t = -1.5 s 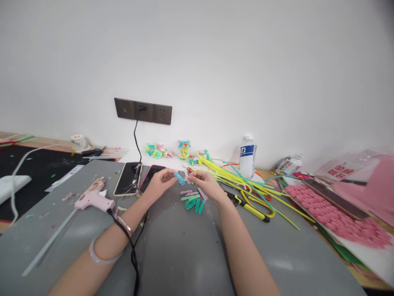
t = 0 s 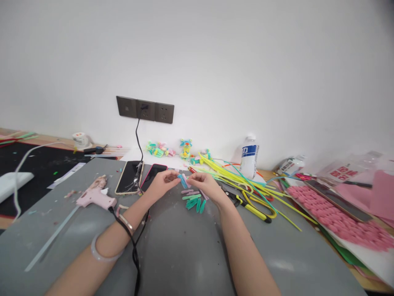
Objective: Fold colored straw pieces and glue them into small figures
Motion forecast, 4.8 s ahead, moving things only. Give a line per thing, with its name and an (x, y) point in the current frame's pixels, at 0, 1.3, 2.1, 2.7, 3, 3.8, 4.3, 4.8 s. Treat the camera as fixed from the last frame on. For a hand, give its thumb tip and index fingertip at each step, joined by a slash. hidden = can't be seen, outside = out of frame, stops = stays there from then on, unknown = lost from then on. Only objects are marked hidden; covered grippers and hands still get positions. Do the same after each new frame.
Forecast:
blue folded straw piece: (183, 181) (183, 182) (182, 180) (180, 175) (179, 172) (183, 173) (182, 173) (181, 175)
pink folded straw piece: (185, 179) (185, 180) (184, 179) (182, 174) (180, 172) (183, 171) (182, 172) (181, 173)
right hand: (186, 180)/(188, 184) (185, 180)/(188, 184) (184, 180)/(186, 184) (193, 168)/(193, 171) (184, 173)/(181, 176) (184, 175)/(183, 171) (185, 176)/(185, 167) (187, 178)/(185, 174)

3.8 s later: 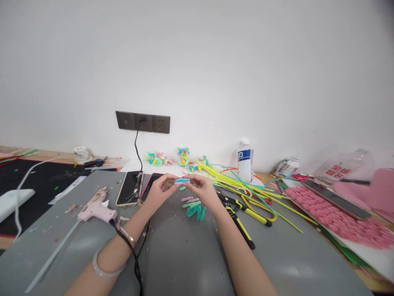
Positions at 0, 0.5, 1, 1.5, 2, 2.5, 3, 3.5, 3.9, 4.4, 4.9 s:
blue folded straw piece: (182, 181) (181, 181) (180, 183) (181, 185) (184, 184) (184, 184) (182, 187) (182, 187) (183, 184) (186, 180) (198, 169)
pink folded straw piece: (182, 179) (181, 180) (180, 182) (181, 184) (184, 186) (184, 186) (182, 189) (182, 189) (183, 184) (186, 178) (198, 168)
left hand: (178, 185)/(178, 180) (178, 185)/(177, 181) (178, 185)/(176, 182) (179, 187)/(178, 185) (179, 186)/(177, 185) (180, 187)/(179, 185) (180, 187)/(179, 187) (180, 188)/(179, 187) (182, 187)/(181, 182) (179, 184)/(177, 188) (171, 176)/(170, 180)
right hand: (183, 183)/(182, 179) (184, 184)/(183, 175) (186, 186)/(184, 182) (187, 186)/(186, 185) (189, 185)/(189, 184) (188, 185)/(187, 182) (188, 187)/(188, 188) (188, 188)/(188, 188) (188, 185)/(189, 186) (191, 180)/(192, 179) (201, 171)/(204, 172)

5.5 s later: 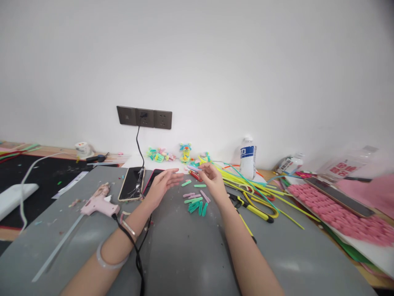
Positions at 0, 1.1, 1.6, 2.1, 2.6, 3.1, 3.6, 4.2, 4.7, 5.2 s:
blue folded straw piece: (194, 169) (183, 179) (183, 181) (185, 181) (185, 182) (185, 183) (185, 183) (184, 180) (182, 179) (179, 176)
pink folded straw piece: (195, 167) (183, 177) (183, 180) (185, 182) (185, 183) (185, 184) (185, 180) (184, 178) (182, 176) (180, 175)
left hand: (173, 171)/(179, 171) (180, 181)/(181, 178) (179, 184)/(182, 181) (181, 183)/(184, 181) (181, 182)/(182, 183) (181, 182)/(182, 183) (184, 186)/(183, 178) (182, 183)/(181, 180) (183, 182)/(181, 177) (179, 177)/(179, 176)
right hand: (198, 169)/(200, 170) (189, 180)/(188, 180) (189, 181)/(189, 181) (190, 181)/(191, 181) (190, 182)/(190, 182) (190, 182)/(190, 182) (190, 179)/(190, 181) (187, 182)/(188, 178) (185, 182)/(188, 180) (182, 180)/(184, 179)

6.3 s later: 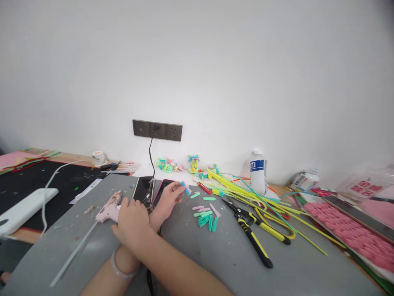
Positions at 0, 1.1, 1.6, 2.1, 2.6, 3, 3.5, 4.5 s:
pink hot glue gun: (111, 211) (196, 171) (221, 188) (218, 190) (220, 190) (221, 190) (221, 190) (219, 193)
blue folded straw piece: (185, 188) (185, 185) (192, 190) (200, 197) (200, 195) (201, 195) (201, 195) (192, 188)
pink folded straw piece: (187, 187) hidden (193, 188) (200, 195) (201, 197) (201, 197) (201, 198) (192, 188)
left hand: (188, 188)/(184, 188) (187, 186)/(185, 185) (190, 189)/(186, 187) (197, 199)/(194, 195) (197, 200)/(195, 196) (197, 200)/(195, 197) (199, 200)/(196, 197) (189, 188)/(188, 191)
right hand: (115, 228)/(124, 207) (194, 180)/(187, 185) (213, 192)/(211, 193) (203, 200)/(207, 193) (206, 199)/(210, 191) (206, 197)/(207, 192) (207, 198)/(209, 190) (218, 197)/(209, 201)

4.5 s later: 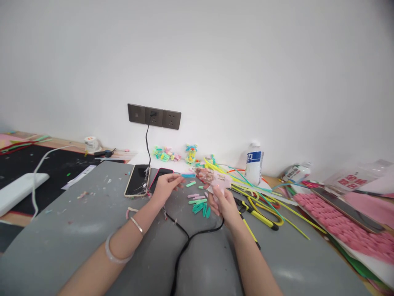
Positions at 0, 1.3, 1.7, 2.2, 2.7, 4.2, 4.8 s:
pink hot glue gun: (215, 181) (207, 185) (208, 184) stops
right hand: (214, 185)/(204, 189) (202, 189)/(199, 197) (204, 188)/(201, 197) stops

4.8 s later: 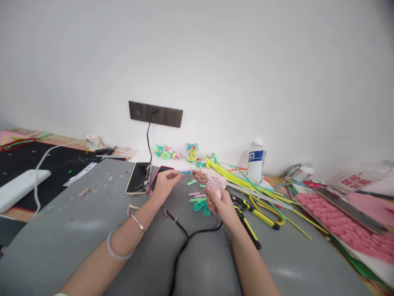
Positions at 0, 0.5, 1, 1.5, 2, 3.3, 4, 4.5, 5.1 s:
pink hot glue gun: (212, 182) (208, 183) (212, 182) (216, 180) (176, 153) (103, 192) stops
blue folded straw piece: (187, 173) (186, 174) (186, 173) (187, 171) hidden (192, 177) (195, 184) (193, 186) (193, 186)
pink folded straw piece: (187, 172) (186, 174) (186, 171) (187, 170) hidden (192, 174) (195, 181) stops
light green folded straw piece: (203, 186) (203, 186) (203, 186) (203, 186) (203, 186) (203, 186) (207, 179) (194, 182) (193, 183)
right hand: (207, 186)/(204, 195) (203, 188)/(202, 198) (207, 186)/(206, 197) (211, 183)/(209, 190) (179, 157)/(168, 169) (212, 183)/(214, 190) (209, 180)/(209, 182) (198, 184)/(197, 186) (195, 185)/(196, 187)

